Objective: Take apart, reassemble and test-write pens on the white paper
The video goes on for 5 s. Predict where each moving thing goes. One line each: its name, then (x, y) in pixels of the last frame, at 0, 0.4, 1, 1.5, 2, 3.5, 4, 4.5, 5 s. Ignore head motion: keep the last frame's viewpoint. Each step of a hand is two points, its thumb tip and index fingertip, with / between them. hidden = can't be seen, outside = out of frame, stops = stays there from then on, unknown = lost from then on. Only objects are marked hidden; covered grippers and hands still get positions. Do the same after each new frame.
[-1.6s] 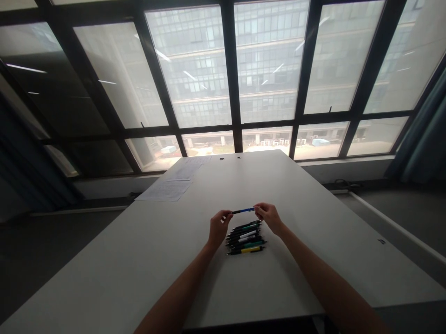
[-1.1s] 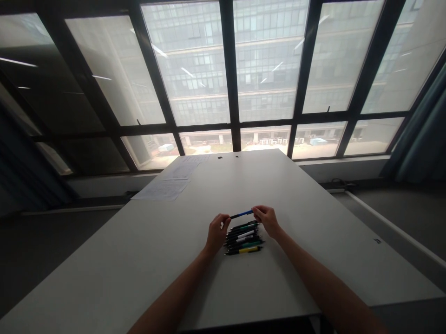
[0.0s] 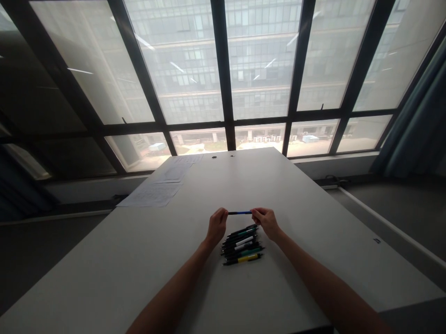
blue pen (barrel): (240, 212) (241, 212) (243, 212) (243, 210) (242, 210) (229, 198) (213, 192) (214, 193) (239, 203)
bunch of assorted pens: (242, 245) (242, 245) (242, 245) (242, 245) (242, 245) (239, 237) (209, 222) (207, 215) (193, 224)
left hand: (228, 212)/(227, 219) (228, 212)/(228, 221) (232, 215)/(231, 213) (229, 213)/(228, 208) (229, 212)/(228, 211) (214, 206)/(214, 205) (199, 203)/(199, 203) (198, 200)/(198, 200) (223, 208)/(223, 207)
right hand: (253, 210)/(251, 214) (254, 210)/(252, 210) (255, 210)/(253, 208) (256, 208)/(256, 209) (257, 208)/(257, 207) (235, 253)/(229, 233) (206, 217)/(214, 203) (204, 225)/(206, 217) (253, 198)/(250, 198)

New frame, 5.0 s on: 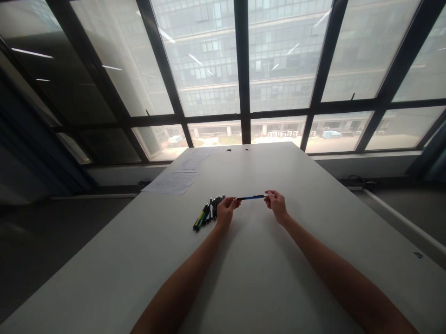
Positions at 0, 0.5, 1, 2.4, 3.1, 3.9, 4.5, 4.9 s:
right hand: (267, 192)/(264, 193) (267, 200)/(267, 199) (269, 200)/(268, 200) (270, 199)/(269, 201) stops

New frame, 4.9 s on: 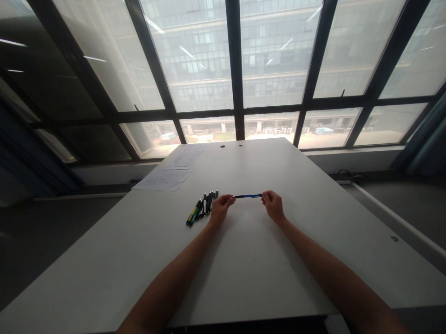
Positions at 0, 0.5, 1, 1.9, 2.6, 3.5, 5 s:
left hand: (234, 199)/(233, 197) (234, 199)/(233, 197) (234, 199)/(233, 197) (235, 200)/(234, 198) (234, 198)/(234, 199) (239, 201)/(238, 201) (239, 201)/(239, 204)
right hand: (264, 193)/(263, 198) (264, 192)/(263, 200) (264, 192)/(264, 201) (265, 192)/(265, 203) (255, 199)/(254, 200) stops

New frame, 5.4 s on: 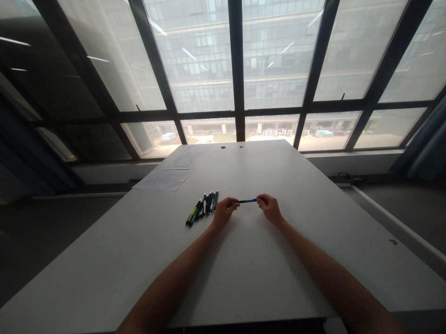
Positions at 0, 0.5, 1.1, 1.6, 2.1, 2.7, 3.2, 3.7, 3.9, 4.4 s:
blue pen (barrel): (249, 200) (248, 201) (252, 205) (255, 204) (271, 197) (266, 201) (273, 202) stops
thin ink refill: hidden hidden hidden (242, 204) (242, 200) (245, 203) (246, 204) (254, 203) (253, 206) (251, 206)
left hand: (239, 204)/(238, 202) (239, 203)/(237, 203) (241, 206)/(240, 203) (239, 204)/(238, 204) (236, 200)/(235, 201) (238, 202)/(237, 204) (238, 203)/(238, 203) (244, 211)/(243, 208) stops
right hand: (258, 200)/(257, 200) (257, 200)/(256, 201) (251, 207)/(250, 207) (253, 206)/(251, 205) (270, 197)/(268, 196) (264, 201)/(263, 198) (252, 205)/(250, 207) (260, 204)/(259, 206) (259, 207)/(258, 209) (248, 211)/(247, 212)

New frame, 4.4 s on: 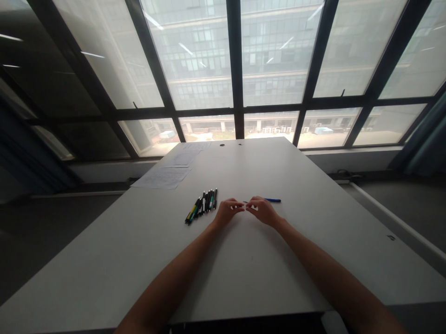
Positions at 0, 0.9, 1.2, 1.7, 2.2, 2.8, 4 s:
thin ink refill: (247, 202) (247, 202) (247, 202) (247, 202) (247, 202) (251, 203) (254, 196)
left hand: (245, 210)/(244, 206) (242, 209)/(242, 206) (237, 200)/(239, 199) (232, 197)/(236, 202) (237, 203)/(239, 203) (238, 205)/(239, 206) (241, 209)/(241, 208)
right hand: (247, 208)/(246, 209) (254, 207)/(254, 210) (259, 198)/(257, 200) (277, 192)/(273, 190) (260, 198)/(257, 197) (256, 204)/(253, 204) (258, 199)/(256, 201)

